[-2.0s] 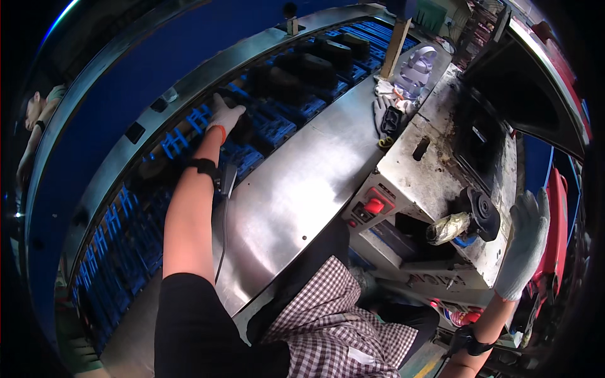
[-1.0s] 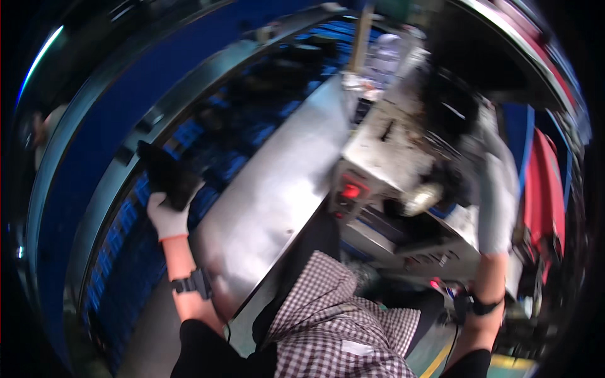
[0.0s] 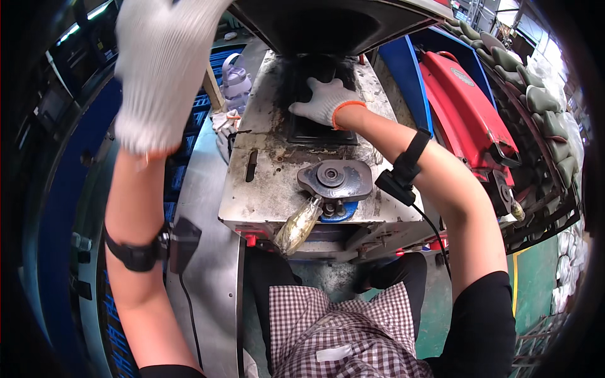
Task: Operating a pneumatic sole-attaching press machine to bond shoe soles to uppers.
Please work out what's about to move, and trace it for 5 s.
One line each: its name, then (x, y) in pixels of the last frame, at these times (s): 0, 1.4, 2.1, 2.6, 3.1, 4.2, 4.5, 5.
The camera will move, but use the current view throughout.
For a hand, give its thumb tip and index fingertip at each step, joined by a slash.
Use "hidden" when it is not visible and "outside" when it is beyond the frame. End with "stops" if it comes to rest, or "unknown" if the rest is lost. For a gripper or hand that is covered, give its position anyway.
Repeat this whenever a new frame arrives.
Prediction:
black shoe on green last: hidden hidden hidden hidden (463, 127) (361, 298) (168, 270) (130, 248)
red press lid with black handle: (331, 21) (329, 90) (323, 91) stops
red press lid with black handle: (463, 112) (463, 112) (463, 112) (477, 108) (502, 58) (467, 54) stops
cam latch with taped handle: (320, 197) (340, 197) (339, 180) stops
cam latch with taped handle: (506, 197) (506, 197) (497, 194) (501, 207) stops
left hand: outside (362, 129)/(337, 128) (460, 156)/(457, 134) (489, 154)/(498, 135) (511, 65)/(515, 44) (359, 301)/(369, 272) (166, 264)/(170, 255) (126, 242)/(126, 244)
right hand: (295, 109)/(316, 82) (363, 207)/(338, 220) (509, 200)/(511, 195) (504, 210)/(501, 196) (456, 146)/(465, 119) (444, 258)/(421, 206) (436, 213)/(434, 175) (385, 202)/(374, 183)

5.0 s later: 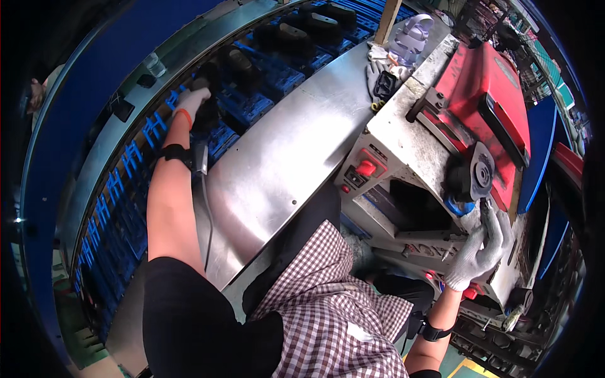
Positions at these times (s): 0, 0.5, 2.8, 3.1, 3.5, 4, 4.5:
left hand: (205, 90)/(202, 92) (264, 122)/(250, 95) (286, 127)/(279, 113) stops
right hand: (484, 227)/(493, 207) (481, 211)/(495, 186) (465, 200)/(477, 179) (462, 193)/(474, 173) (462, 191)/(472, 172) (476, 204)/(491, 185) (475, 195)/(484, 177)

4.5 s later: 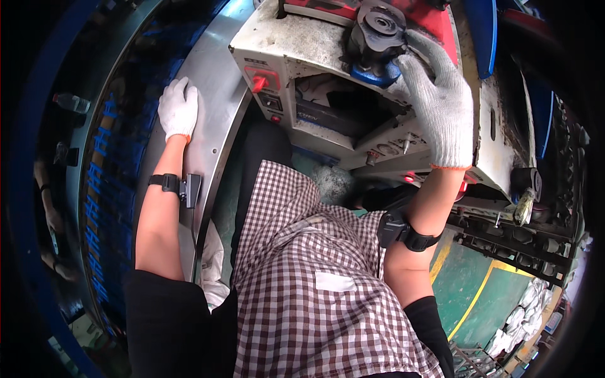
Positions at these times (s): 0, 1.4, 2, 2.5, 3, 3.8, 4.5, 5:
black shoe on green last: hidden (107, 184) (509, 85) (524, 97) (532, 106) hidden hidden hidden
left hand: (192, 86)/(185, 79) (95, 179)/(108, 173) (496, 88)/(434, 3) unknown
right hand: (403, 57)/(410, 38) (413, 70)/(420, 47) (525, 174)/(511, 94) (527, 94)/(536, 84) (532, 114)/(539, 101) (542, 208)/(552, 200) (545, 139)/(544, 141) (545, 137)/(543, 142)

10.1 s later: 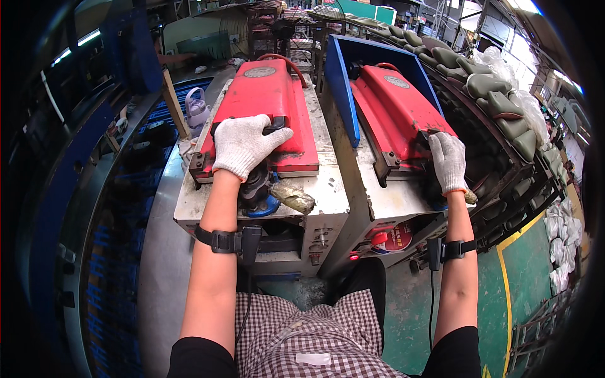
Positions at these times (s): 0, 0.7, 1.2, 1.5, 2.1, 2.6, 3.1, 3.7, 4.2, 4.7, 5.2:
black shoe on green last: hidden hidden hidden hidden (243, 118) (257, 110) (201, 168) (146, 231) (128, 254) (108, 246) (109, 243)
red press lid with black handle: (265, 112) (265, 112) (265, 112) (261, 109) (268, 57) (258, 45) stops
cam latch with taped handle: (269, 191) (269, 191) (267, 186) (253, 190) (241, 193) stops
left hand: (290, 135)/(263, 135) (291, 135)/(264, 134) (280, 137)/(268, 133) (277, 141)/(269, 141) (261, 39)/(261, 17) (209, 117)/(199, 87) (166, 190)/(195, 164) (128, 245)/(142, 221) (116, 256)/(121, 246) (102, 233)/(106, 239) (97, 277)/(100, 278)
right hand: (432, 139)/(433, 140) (433, 139)/(434, 140) (287, 193)/(281, 173) (237, 238)/(239, 196) (256, 148)/(250, 132) (259, 100)/(259, 98) (255, 184)/(238, 141) (202, 230)/(192, 192) (309, 167)/(305, 153) (318, 169)/(315, 156) (317, 169)/(314, 155)

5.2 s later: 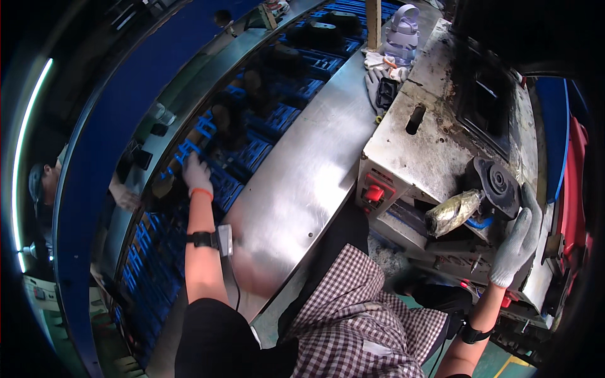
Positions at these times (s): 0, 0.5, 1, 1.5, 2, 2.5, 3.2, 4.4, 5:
black shoe on green last: (166, 191) (176, 184) (192, 196) (444, 116) (497, 81) (512, 98) hidden hidden hidden
red press lid with black handle: (525, 33) (525, 33) (525, 33) (525, 33) (525, 33) (530, 25) (507, 97) (557, 151) (557, 151)
cam latch with taped handle: (480, 194) (480, 194) (480, 194) (480, 194) (480, 194) (480, 194) (481, 193) (515, 196) hidden
cam latch with taped handle: (560, 302) (560, 302) (560, 302) (560, 302) (560, 302) (560, 302) (560, 302) (553, 296) (546, 295)
left hand: (193, 152)/(195, 152) (152, 175)/(166, 184) (177, 195)/(188, 181) (380, 90)/(426, 78) unknown
right hand: (528, 210)/(528, 188) (529, 207)/(531, 188) (526, 204)/(533, 184) (490, 174)/(487, 84) (478, 84)/(488, 72) (523, 125)/(529, 104) (458, 219)/(420, 186) (543, 327)/(553, 319) (573, 227)/(583, 210)

